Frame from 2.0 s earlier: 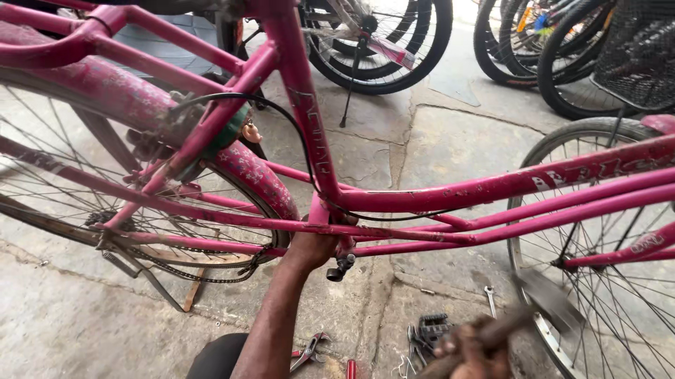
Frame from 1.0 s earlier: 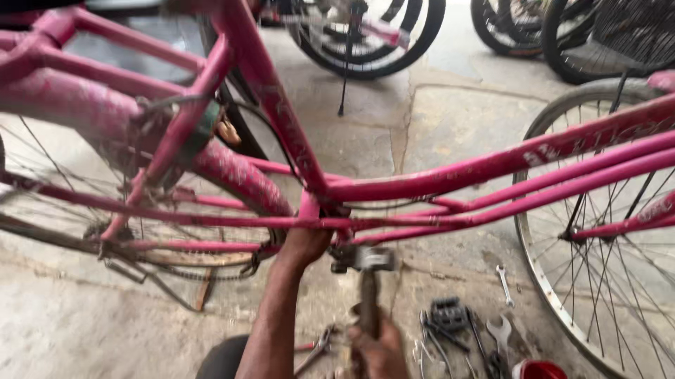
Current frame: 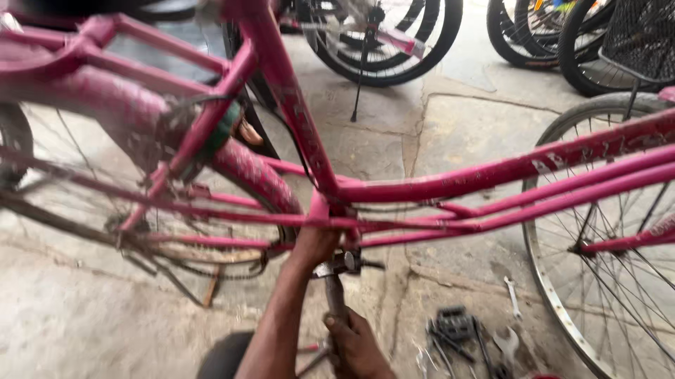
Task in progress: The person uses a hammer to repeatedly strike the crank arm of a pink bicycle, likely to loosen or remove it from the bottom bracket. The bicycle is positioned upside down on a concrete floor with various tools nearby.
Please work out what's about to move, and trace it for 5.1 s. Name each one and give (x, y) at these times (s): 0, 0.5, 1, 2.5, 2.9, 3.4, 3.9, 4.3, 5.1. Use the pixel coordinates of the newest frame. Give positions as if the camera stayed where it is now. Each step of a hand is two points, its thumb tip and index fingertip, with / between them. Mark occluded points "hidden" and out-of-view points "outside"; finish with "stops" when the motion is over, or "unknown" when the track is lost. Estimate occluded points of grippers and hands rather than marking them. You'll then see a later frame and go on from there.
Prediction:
hammer with wooden handle: (336, 300) (351, 326) (361, 338) (384, 312) (403, 298) (462, 326) (470, 312) (429, 287) (357, 284)
left hand: (346, 216)/(346, 209) (330, 248)/(331, 245) (334, 248)/(346, 237) (331, 249)/(333, 243) (341, 251)/(340, 240) (350, 223)/(346, 225) (346, 218)/(347, 222) (345, 216)/(344, 212) (347, 214)/(346, 210)
right hand: (325, 315)/(324, 321) (335, 325)/(332, 337) (347, 338)/(347, 329) (366, 315)/(364, 310) (390, 321)/(408, 291) (449, 301)/(442, 297) (442, 297)/(448, 294) (414, 303)/(427, 278) (361, 300)/(378, 267)

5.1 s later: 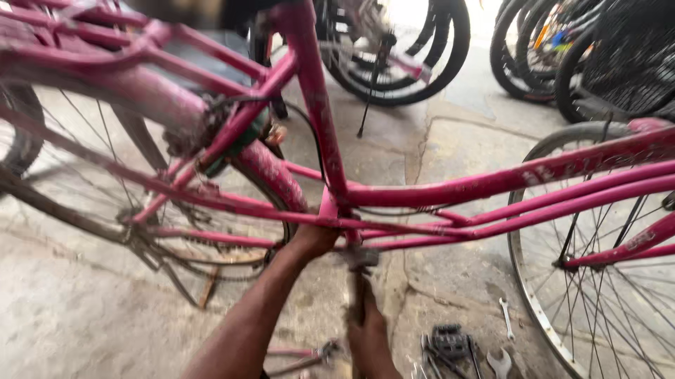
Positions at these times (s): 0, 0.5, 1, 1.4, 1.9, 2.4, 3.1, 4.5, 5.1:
hammer with wooden handle: (356, 290) (356, 286) (336, 287) (361, 344) (375, 310) (378, 304) (392, 302) (351, 307) (393, 325)
left hand: (351, 221)/(350, 217) (353, 223)/(355, 223) (349, 218)/(352, 214) (351, 218)/(350, 213) (347, 221)/(343, 214) (347, 220)/(348, 223) (343, 224)/(341, 221) (341, 221)/(335, 211) (343, 223)/(340, 216)
right hand: (359, 304)/(377, 274) (352, 300)/(371, 265) (328, 302)/(340, 266) (352, 319)/(340, 311) (359, 320)/(356, 311) (355, 315)/(356, 303) (370, 318)/(375, 304) (328, 319)/(337, 307) (368, 309)/(381, 292)

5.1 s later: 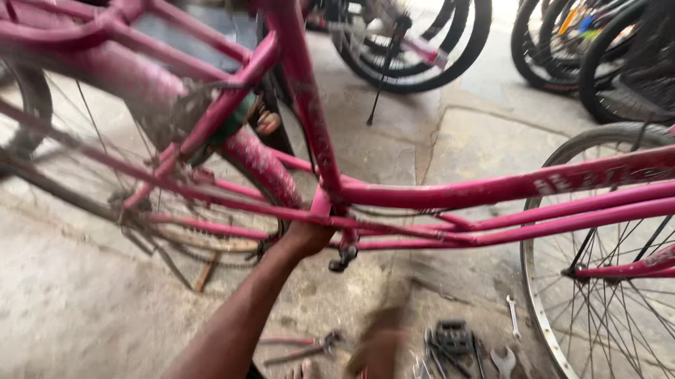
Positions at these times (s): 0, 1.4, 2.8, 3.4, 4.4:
hammer with wooden handle: (390, 321) (447, 299) (424, 339) (411, 323) (389, 299)
right hand: (366, 304)/(380, 287) (412, 283)/(418, 278) (402, 332)/(417, 315) (340, 316)/(346, 298) (358, 317)/(358, 305)

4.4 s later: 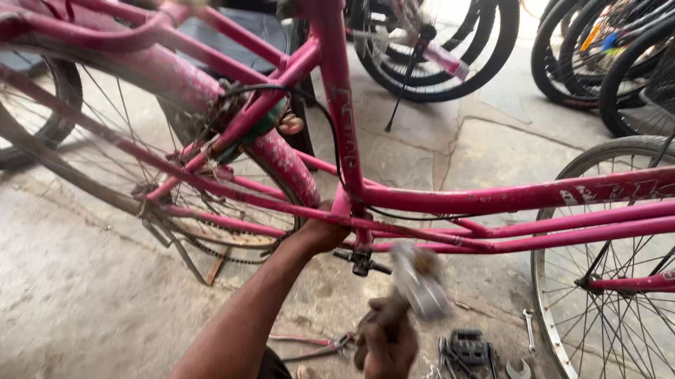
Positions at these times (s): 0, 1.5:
hammer with wooden handle: (399, 303) (388, 345)
left hand: (361, 218)/(363, 218) (370, 231)/(368, 212)

